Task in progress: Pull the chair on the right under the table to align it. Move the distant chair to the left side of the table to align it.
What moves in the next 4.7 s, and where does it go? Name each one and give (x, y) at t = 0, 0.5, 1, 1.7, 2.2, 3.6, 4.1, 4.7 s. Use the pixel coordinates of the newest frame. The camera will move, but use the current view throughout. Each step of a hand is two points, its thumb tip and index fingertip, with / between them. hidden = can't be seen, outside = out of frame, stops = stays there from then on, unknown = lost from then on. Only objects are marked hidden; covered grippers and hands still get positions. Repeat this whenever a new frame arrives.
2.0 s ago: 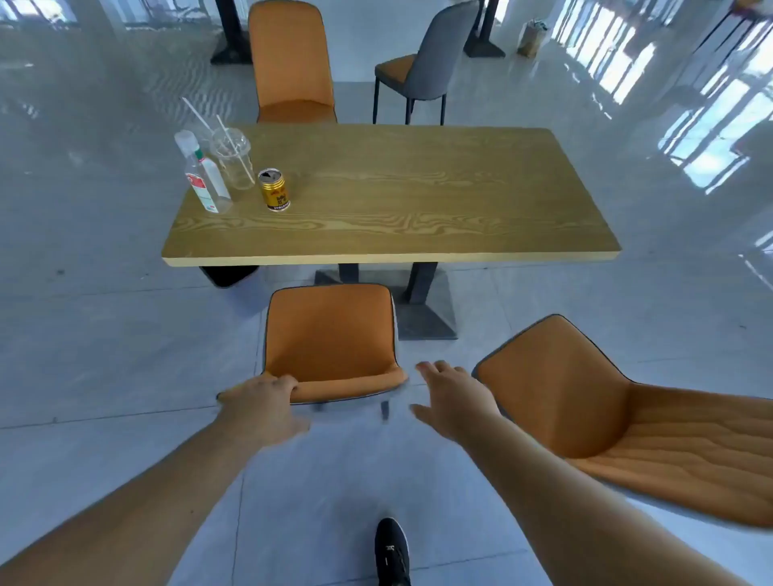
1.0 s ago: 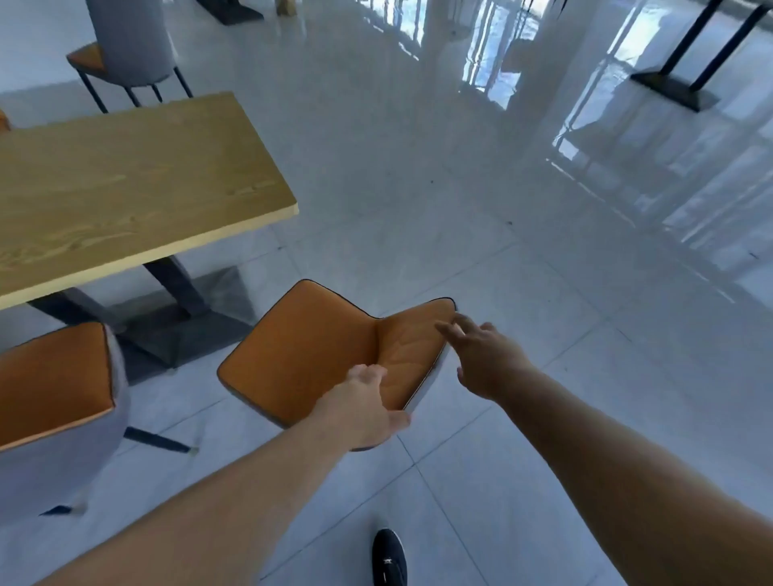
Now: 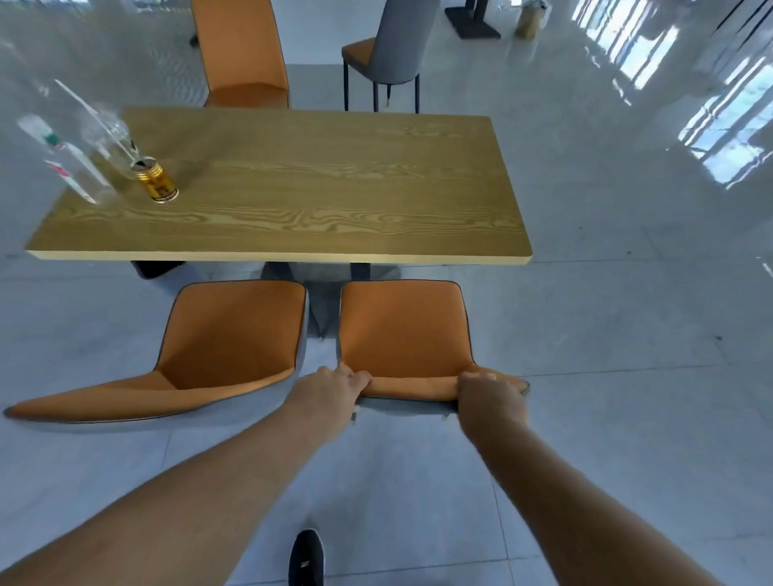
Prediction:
orange chair with grey back: (211, 356) (198, 359) (191, 354) (186, 348) stops
orange chair with grey back: (408, 350) (417, 355) (405, 352) (384, 349) stops
left hand: (350, 396)/(363, 376) (209, 412)/(203, 392) (208, 415)/(204, 406) (260, 370)/(256, 340) unknown
right hand: (473, 399)/(467, 385) (400, 413)/(399, 400) (368, 411)/(362, 408) (301, 371)/(323, 345) unknown

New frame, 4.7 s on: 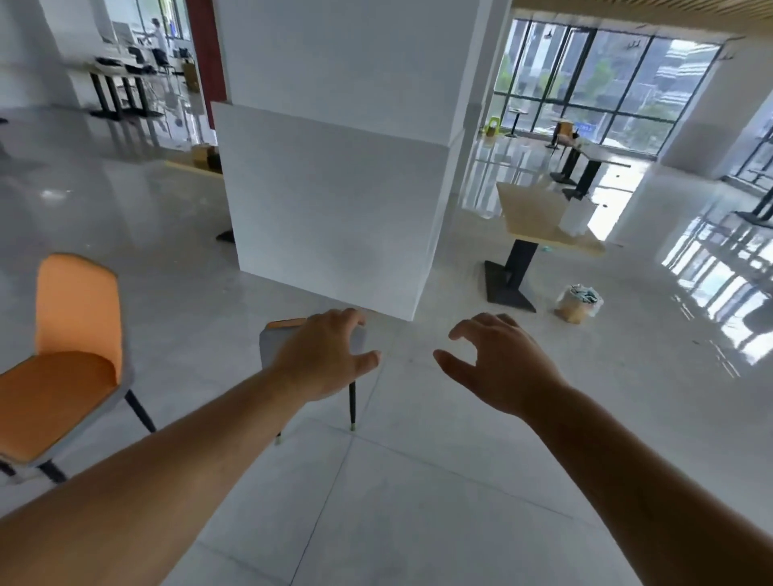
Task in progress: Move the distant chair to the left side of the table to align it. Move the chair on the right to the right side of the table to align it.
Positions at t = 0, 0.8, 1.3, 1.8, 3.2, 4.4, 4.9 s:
orange chair with grey back: (284, 341) (319, 334) (310, 353) (277, 378) outside outside outside
orange chair with grey back: (66, 362) (66, 362) (66, 362) (66, 362) (66, 362) (66, 362) (64, 346)
left hand: (379, 351)/(362, 321) (317, 318)/(301, 305) (291, 336)/(286, 333) (307, 361)/(300, 366) (82, 530)/(74, 557) (94, 284)/(68, 302) (96, 257)/(77, 275)
right hand: (436, 352)/(451, 336) (353, 306)/(353, 295) (345, 330)/(339, 327) (335, 322)/(327, 325) (1, 488)/outside (76, 284)/(47, 290) (83, 251)/(59, 268)

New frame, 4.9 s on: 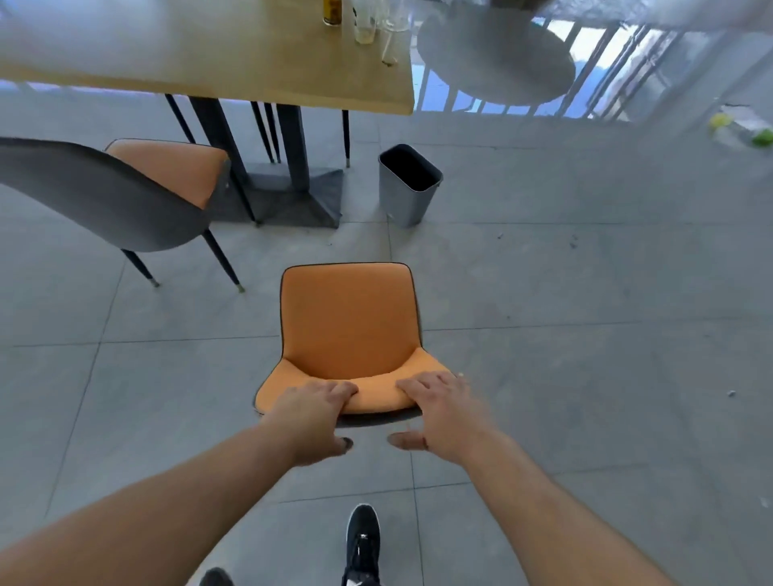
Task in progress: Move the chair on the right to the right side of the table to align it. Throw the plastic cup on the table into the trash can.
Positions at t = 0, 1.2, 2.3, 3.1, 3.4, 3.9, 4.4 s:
orange chair with grey back: (133, 193) (133, 193) (111, 168) (144, 151) stops
orange chair with grey back: (350, 344) (295, 229) (290, 183) (262, 167) (275, 176) stops
left hand: (360, 440)/(355, 387) (230, 221)/(243, 204) (91, 161)/(91, 158) (132, 147)/(134, 142) outside outside outside
right hand: (386, 430)/(400, 382) (310, 226)/(297, 208) (222, 162)/(216, 164) (173, 157)/(185, 150) outside outside outside

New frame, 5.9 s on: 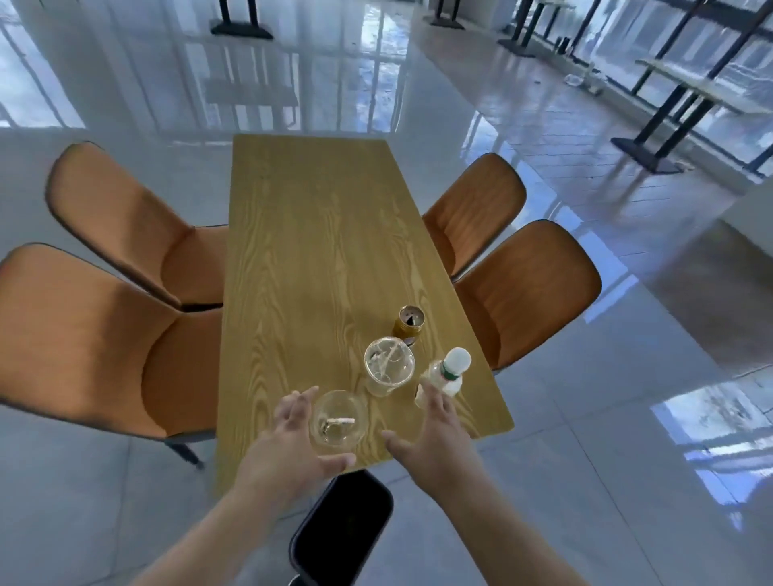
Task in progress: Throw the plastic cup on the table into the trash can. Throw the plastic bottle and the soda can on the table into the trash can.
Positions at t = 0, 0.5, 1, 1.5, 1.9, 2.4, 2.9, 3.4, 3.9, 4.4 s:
clear plastic cup with straw: (339, 422) (336, 421) (309, 478) outside outside outside hidden hidden hidden hidden
clear lidded plastic cup with straw: (388, 365) (378, 360) (443, 354) (559, 522) (473, 531) (388, 505) hidden hidden hidden hidden
clear plastic bottle with white cap: (442, 378) (442, 378) (442, 378) (442, 378) (442, 378) (442, 378) (442, 378) (442, 378) (413, 405) outside
gold soda can: (408, 324) (408, 324) (408, 324) (408, 324) (408, 324) (408, 324) (408, 324) (408, 324) (403, 353) (438, 508)
left hand: (357, 455)/(309, 381) (372, 430)/(315, 397) (415, 493)/(269, 478) outside outside outside (415, 511)/(360, 499) (477, 384)/(423, 360) (442, 407)/(412, 400) outside
right hand: (384, 430)/(425, 372) (367, 376)/(392, 330) (486, 408)/(454, 302) outside/(592, 457) outside/(483, 489) (397, 543)/(385, 476) (443, 469)/(434, 440) (453, 333)/(452, 296) (412, 368)/(404, 334) (453, 542)/(439, 491)

